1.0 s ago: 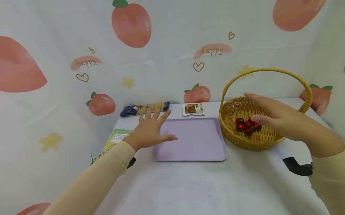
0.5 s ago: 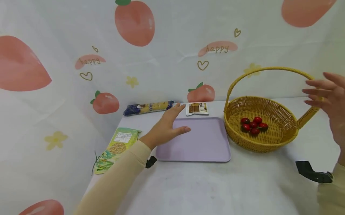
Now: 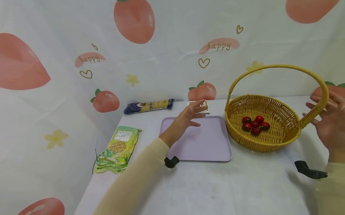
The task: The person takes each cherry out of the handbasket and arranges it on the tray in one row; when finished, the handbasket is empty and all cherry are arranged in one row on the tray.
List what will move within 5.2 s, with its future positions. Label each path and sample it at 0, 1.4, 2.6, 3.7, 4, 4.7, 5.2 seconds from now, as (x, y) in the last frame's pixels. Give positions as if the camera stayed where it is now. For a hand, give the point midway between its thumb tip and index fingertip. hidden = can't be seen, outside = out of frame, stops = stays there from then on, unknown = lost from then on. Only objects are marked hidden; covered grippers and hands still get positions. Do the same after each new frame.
red cherry: (247, 127) (247, 127) (249, 130) (249, 115) (236, 115) (217, 123) (221, 131)
left hand: (198, 103) (255, 96) (251, 131) (254, 118) (240, 116) (220, 124) (224, 133)
right hand: (326, 93) (292, 116) stops

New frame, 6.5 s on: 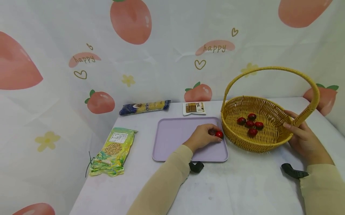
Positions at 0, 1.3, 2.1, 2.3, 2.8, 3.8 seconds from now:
left hand: (221, 137) (217, 113) (250, 101) (255, 104) (262, 126) (262, 134)

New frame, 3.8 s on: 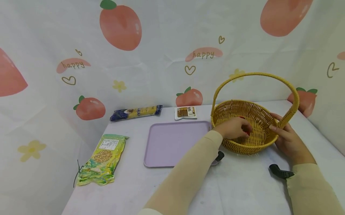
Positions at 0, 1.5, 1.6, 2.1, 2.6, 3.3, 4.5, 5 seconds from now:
red cherry: hidden (228, 127) (222, 126) (204, 126) (200, 133) (202, 138) stops
left hand: (250, 136) (230, 128) (224, 127) (204, 128) (202, 134) (203, 139) (203, 135) (199, 125)

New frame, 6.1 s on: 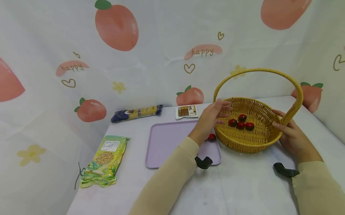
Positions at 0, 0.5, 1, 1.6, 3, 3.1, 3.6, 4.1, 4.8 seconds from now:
red cherry: (232, 123) (232, 123) (232, 123) hidden (237, 113) (237, 113) (224, 120) (210, 127) (195, 131)
left hand: (226, 101) (238, 99) (242, 103) (240, 114) (240, 110) (239, 112) (227, 122) (212, 127) (197, 131)

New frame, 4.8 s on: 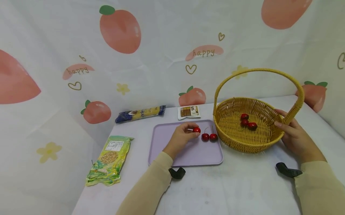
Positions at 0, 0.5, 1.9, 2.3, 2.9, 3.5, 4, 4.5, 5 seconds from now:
left hand: (198, 131) (198, 134) (198, 137) (199, 137) (198, 135) (198, 136) (197, 134) (194, 127) (195, 120)

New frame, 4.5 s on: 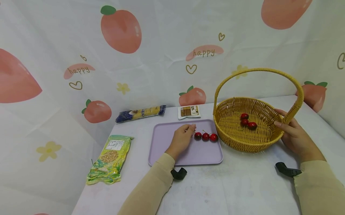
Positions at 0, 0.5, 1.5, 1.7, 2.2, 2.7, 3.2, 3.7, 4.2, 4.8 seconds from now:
red cherry: (245, 122) (245, 122) (245, 122) (245, 122) (245, 122) (245, 122) (245, 120) (245, 117) (245, 114) (241, 113)
left hand: (194, 126) (195, 120) (229, 104) (235, 101) (244, 101) (251, 105) (254, 114) (245, 127) (251, 117) (247, 114)

